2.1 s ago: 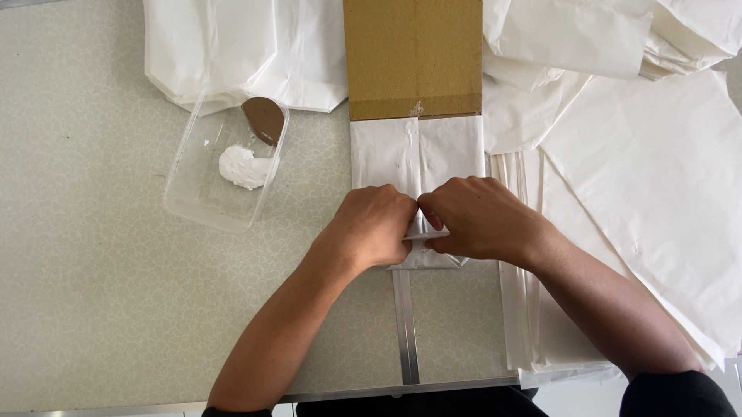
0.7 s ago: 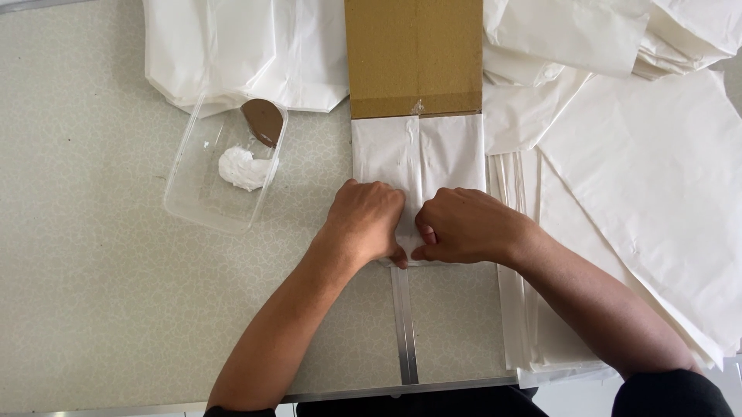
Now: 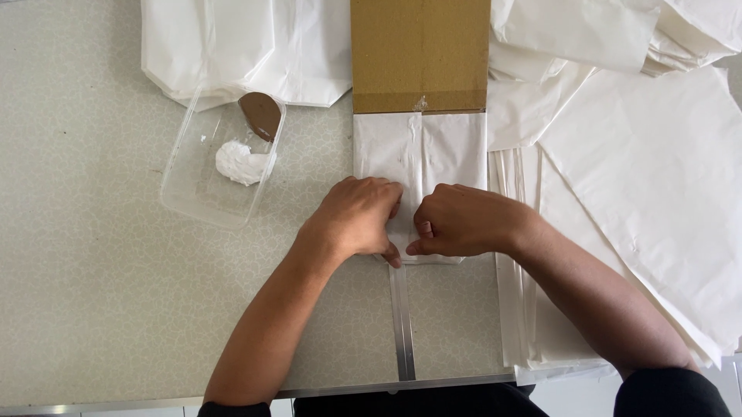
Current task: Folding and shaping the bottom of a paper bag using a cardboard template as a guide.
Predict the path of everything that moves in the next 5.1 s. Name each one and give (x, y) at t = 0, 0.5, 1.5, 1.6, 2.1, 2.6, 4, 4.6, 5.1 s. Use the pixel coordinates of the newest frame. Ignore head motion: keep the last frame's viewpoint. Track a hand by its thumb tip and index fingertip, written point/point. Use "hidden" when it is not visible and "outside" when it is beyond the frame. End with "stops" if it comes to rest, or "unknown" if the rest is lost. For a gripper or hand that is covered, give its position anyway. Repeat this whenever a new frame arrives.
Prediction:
white paper bag: (421, 183) (421, 185) (423, 184) (422, 187) (423, 188) (468, 110) (484, 126) (520, 97) (507, 96)
brown cardboard template: (420, 54) (420, 54) (420, 54) (420, 54) (425, 45) outside outside outside outside
left hand: (395, 271)/(388, 220) (390, 264)/(389, 218) (398, 265)/(389, 221) (402, 260)/(389, 219) (411, 272)/(386, 217) (409, 168)/(349, 122) (449, 240)/(443, 230) (453, 220)/(450, 191) (436, 196)/(424, 182)
right hand: (416, 251)/(433, 250) (415, 253)/(431, 247) (419, 218)/(423, 226) (434, 187)/(443, 190) (470, 66)/(498, 46) outside outside outside outside

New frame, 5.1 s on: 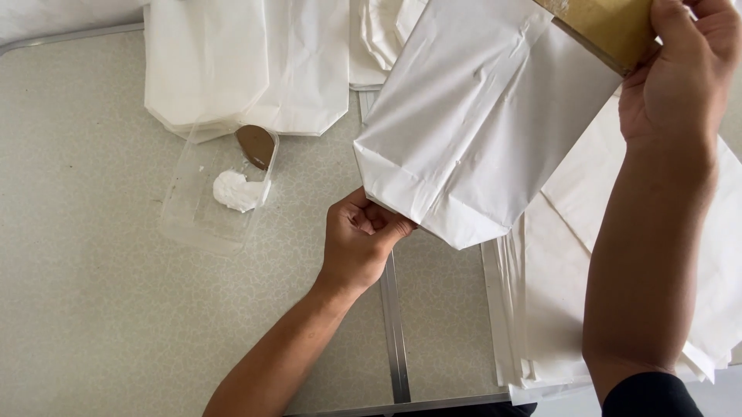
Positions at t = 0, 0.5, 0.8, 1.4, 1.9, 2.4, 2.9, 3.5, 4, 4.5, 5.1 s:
white paper bag: (481, 125) (469, 133) (436, 206) (411, 227) (411, 232) (412, 229) (420, 231) (419, 225) (419, 222) (418, 223) (412, 230)
brown cardboard template: (603, 25) (551, 26) (434, 61) (400, 100) (400, 100) (400, 100) (398, 104) (401, 100) (400, 95) (397, 92) (401, 88)
left hand: (420, 220)/(408, 206) (412, 226)/(358, 180) (424, 265)/(403, 256) (388, 276)/(395, 267) (404, 310)/(405, 254) (422, 306)/(402, 259) (422, 289)/(390, 263) (430, 285)/(404, 261) (429, 275)/(407, 268) (438, 276)/(409, 271) (415, 272)/(407, 266)
right hand: outside (622, 6)/outside (502, 61)/(505, 36) (447, 224)/(427, 197) (430, 279)/(419, 247) (426, 293)/(414, 227) (454, 288)/(443, 229) (470, 274)/(454, 224) (466, 262)/(418, 228) (445, 268)/(413, 248) (412, 165)/(407, 134)

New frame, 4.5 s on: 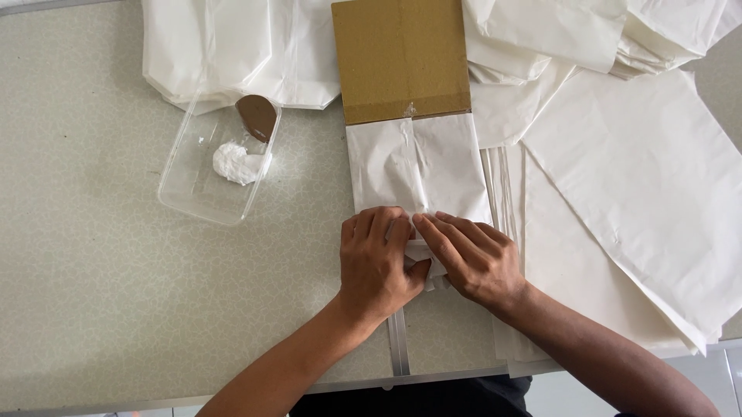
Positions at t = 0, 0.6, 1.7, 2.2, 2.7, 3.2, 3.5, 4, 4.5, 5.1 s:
left hand: (437, 250)/(409, 243) (414, 247)/(406, 241) (405, 244)/(404, 239) (426, 265)/(410, 250) (403, 260)/(393, 252) (405, 254)/(391, 258) (405, 255)/(389, 262) (403, 237)/(383, 237) (399, 231)/(395, 229) (406, 218)/(397, 219)
right hand: (446, 238)/(414, 218) (413, 139)/(408, 108) (402, 123)/(408, 135) (404, 128)/(407, 133) (406, 120)/(408, 127) (407, 118)/(409, 127) (408, 116)/(407, 125) (441, 199)/(417, 146) (423, 210)/(429, 208) (417, 224)/(421, 210)

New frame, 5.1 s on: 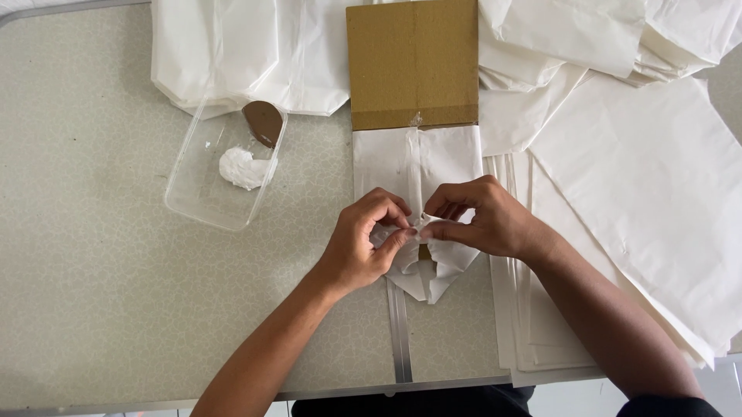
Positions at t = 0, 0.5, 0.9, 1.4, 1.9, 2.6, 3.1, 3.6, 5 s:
left hand: (413, 228)/(404, 228) (412, 239)/(399, 226) (409, 238)/(401, 239) (413, 237)/(400, 223) (415, 231)/(412, 220) (404, 243)/(406, 215) (397, 242)/(401, 224) (398, 221)/(403, 216) (408, 270)/(399, 271)
right hand: (423, 234)/(428, 219) (430, 214)/(431, 194) (430, 231)/(441, 219) (419, 217)/(422, 219) (437, 241)/(424, 187) (434, 240)/(438, 218) (436, 238)/(443, 227) (436, 223)/(437, 211) (435, 264)/(436, 264)

